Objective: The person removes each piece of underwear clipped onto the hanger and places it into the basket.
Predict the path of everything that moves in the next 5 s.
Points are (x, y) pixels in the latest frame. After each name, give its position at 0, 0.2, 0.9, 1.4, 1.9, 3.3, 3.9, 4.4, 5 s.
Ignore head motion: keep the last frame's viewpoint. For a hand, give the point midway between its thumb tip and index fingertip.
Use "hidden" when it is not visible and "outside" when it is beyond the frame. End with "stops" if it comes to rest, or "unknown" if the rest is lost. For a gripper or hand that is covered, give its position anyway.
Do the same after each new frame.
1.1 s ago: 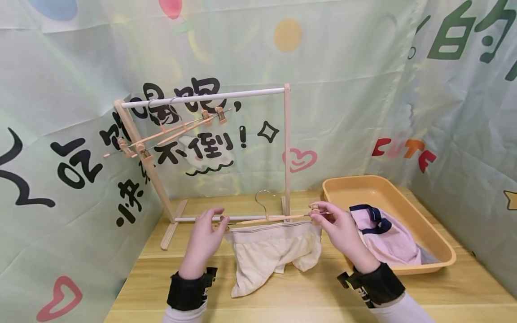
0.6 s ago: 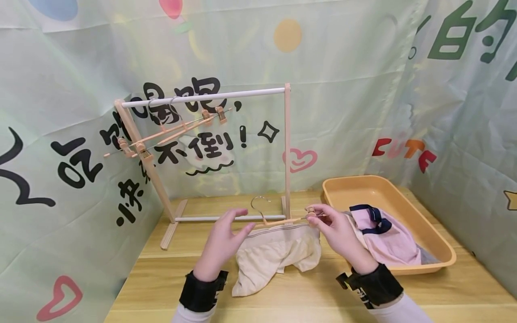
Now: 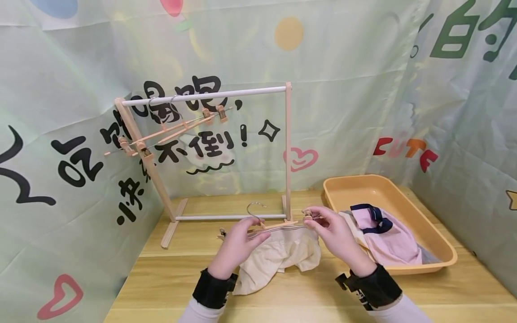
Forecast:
wooden clip hanger: (266, 227) (266, 228) (266, 230) (267, 230) (267, 230) (266, 232) (266, 232) (271, 235) (276, 242)
cream underwear: (275, 252) (275, 252) (276, 254) (276, 255) (276, 256) (280, 271) stops
left hand: (271, 230) (271, 231) (271, 233) (271, 233) (271, 234) (272, 235) (271, 235) (276, 237) (283, 244)
right hand: (310, 217) (309, 218) (307, 221) (307, 220) (308, 224) (309, 226) (307, 221) (293, 236) (283, 249)

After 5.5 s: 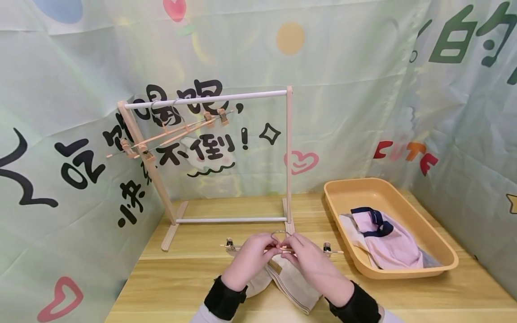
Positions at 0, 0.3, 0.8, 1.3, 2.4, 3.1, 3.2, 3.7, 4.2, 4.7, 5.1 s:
wooden clip hanger: (279, 249) (280, 248) (282, 244) (284, 238) (291, 231) stops
cream underwear: (281, 275) (281, 275) (281, 275) (277, 272) (272, 267) (272, 267) (272, 267) (272, 267) (272, 269) (274, 276) (274, 276)
left hand: (286, 251) (286, 252) (279, 237) (249, 218) (245, 216) stops
right hand: (286, 253) (286, 251) (289, 248) (293, 242) (299, 236) stops

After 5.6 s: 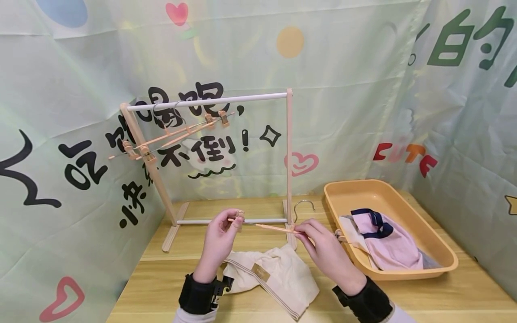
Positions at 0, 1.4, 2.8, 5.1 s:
wooden clip hanger: (292, 231) (290, 233) (250, 208) (209, 170)
left hand: (246, 217) (247, 221) (202, 209) (165, 197)
right hand: (299, 235) (297, 237) (295, 243) (294, 245)

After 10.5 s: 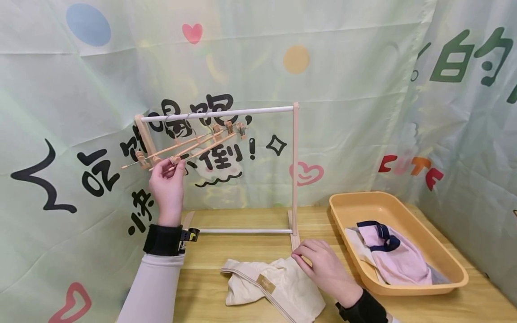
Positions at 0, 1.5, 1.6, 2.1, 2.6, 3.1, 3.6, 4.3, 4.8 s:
left hand: (181, 160) (200, 208) (203, 211) (214, 219) (234, 230) (248, 238) (255, 243) stops

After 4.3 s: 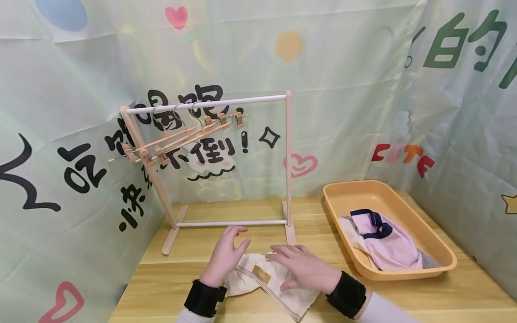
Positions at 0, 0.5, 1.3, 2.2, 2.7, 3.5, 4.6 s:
cream underwear: (273, 280) (273, 280) (272, 280) (272, 281) (275, 281) (290, 258) (330, 217)
right hand: (278, 275) (270, 280) (266, 280) (270, 277) (274, 266) (296, 240) (342, 203)

